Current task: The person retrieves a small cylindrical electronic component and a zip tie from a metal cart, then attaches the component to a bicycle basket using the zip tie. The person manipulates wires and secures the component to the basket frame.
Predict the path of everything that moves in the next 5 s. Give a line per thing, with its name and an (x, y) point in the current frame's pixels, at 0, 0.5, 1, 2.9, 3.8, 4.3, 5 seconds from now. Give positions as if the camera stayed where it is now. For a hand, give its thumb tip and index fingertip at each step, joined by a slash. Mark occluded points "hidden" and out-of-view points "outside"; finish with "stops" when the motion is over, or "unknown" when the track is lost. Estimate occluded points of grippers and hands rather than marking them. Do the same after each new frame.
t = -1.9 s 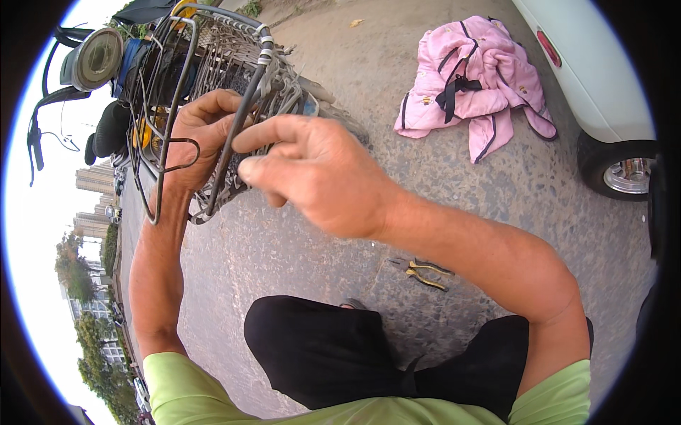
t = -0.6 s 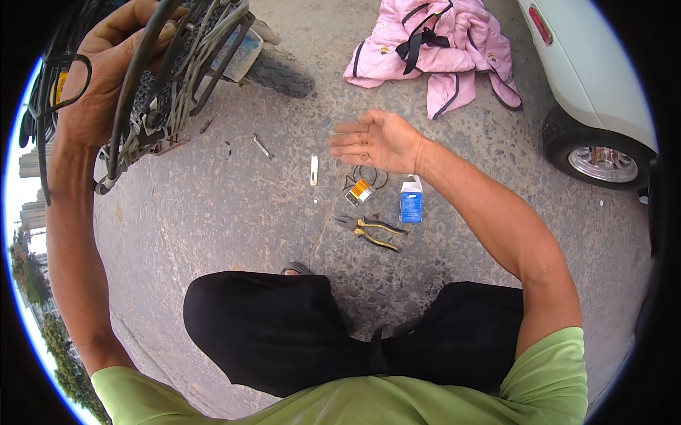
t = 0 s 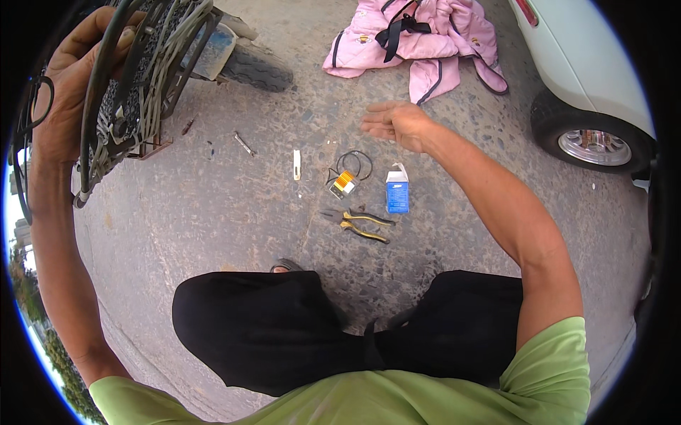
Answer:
left hand: (121, 44)/(127, 24) (120, 46)/(129, 24) (125, 47)/(128, 30) (154, 15)/(154, 17) unknown
right hand: (378, 117)/(369, 111) (344, 98)/(322, 101) (327, 98)/(300, 101) (378, 171)/(373, 171) (381, 167)/(376, 167) (371, 170)/(372, 173) (370, 175)/(367, 172)

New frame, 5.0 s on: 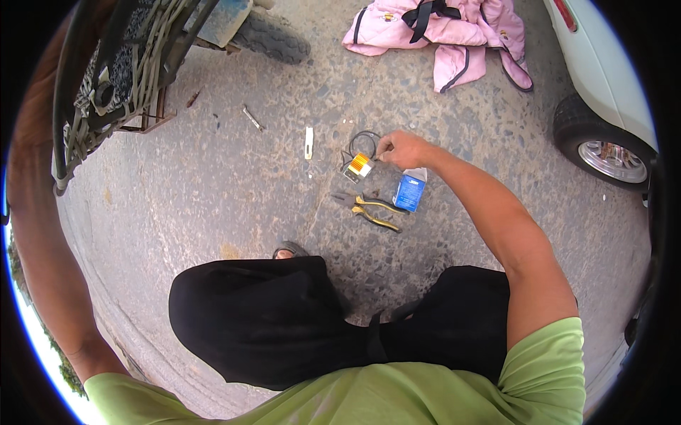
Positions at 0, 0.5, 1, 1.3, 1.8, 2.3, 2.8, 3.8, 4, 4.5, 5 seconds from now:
gold and silver LED lamp with bracket and wire: (360, 167) (360, 167) (360, 167) (360, 167) (360, 167) (360, 167) (346, 161) outside outside (179, 0) (228, 5)
left hand: outside (115, 8)/outside outside outside outside (119, 13)/(124, 2) (114, 18)/(122, 19) outside outside outside outside
right hand: (383, 158)/(380, 155) (368, 107)/(366, 105) (353, 76)/(352, 75) (412, 114)/(413, 111) (402, 140)/(404, 142) (362, 164)/(372, 163) (344, 172)/(356, 165) outside/(203, 62) outside/(201, 69) outside/(188, 64) outside/(206, 45)

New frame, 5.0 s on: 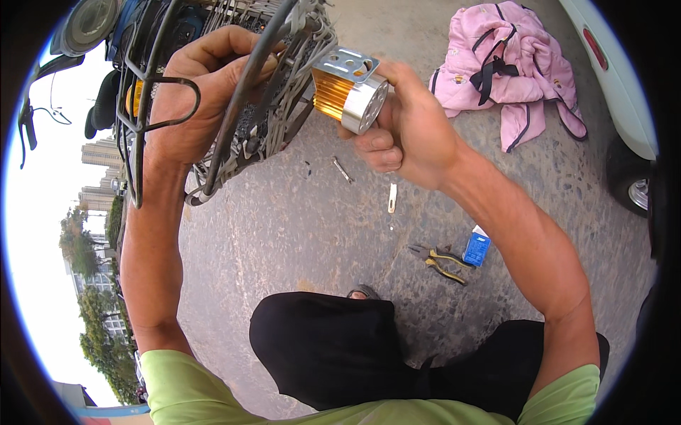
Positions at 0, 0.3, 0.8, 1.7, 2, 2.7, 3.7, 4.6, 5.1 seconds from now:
gold and silver LED lamp with bracket and wire: (349, 92) (325, 92) (319, 89) (319, 87) (322, 90) (335, 94) (333, 95) (326, 96) (325, 95)
left hand: (273, 59)/(272, 55) (274, 57)/(274, 55) (251, 62)/(260, 44) (275, 78)/(264, 57) (276, 84)/(269, 65) (281, 83)/(271, 66) (250, 82)/(278, 66) (275, 64)/(283, 61) (279, 66)/(286, 54)
right hand: (377, 57)/(332, 118) (356, 51)/(315, 123) (347, 84)/(326, 151) (348, 62)/(305, 103) (350, 69)/(309, 106) (357, 65)/(319, 97) (353, 62)/(315, 98) (347, 64)/(310, 101) (346, 65)/(310, 98)

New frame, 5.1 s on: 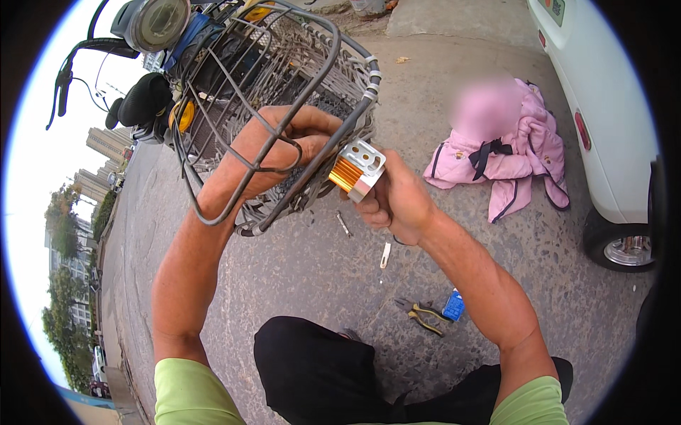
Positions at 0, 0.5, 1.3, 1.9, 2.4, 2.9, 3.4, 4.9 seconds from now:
gold and silver LED lamp with bracket and wire: (356, 170) (360, 171) (367, 168) (413, 136) (416, 134) (415, 132) (414, 137) (472, 258)
small metal bolt with washer: hidden hidden hidden hidden (250, 183) (293, 207) (295, 199) hidden
left hand: (332, 144)/(336, 132) (336, 145)/(336, 134) (322, 138)/(324, 133) (224, 168)/(230, 142) (250, 187)/(243, 169) (281, 216)/(272, 200) (280, 209)/(274, 191) (293, 175)/(306, 180)
right hand: (376, 149)/(344, 169) (379, 151)/(344, 177) (384, 152)/(352, 176) (423, 127)/(397, 162) (420, 131)/(402, 160) (432, 120)/(395, 150) (430, 120)/(388, 147) (418, 264)/(419, 261)

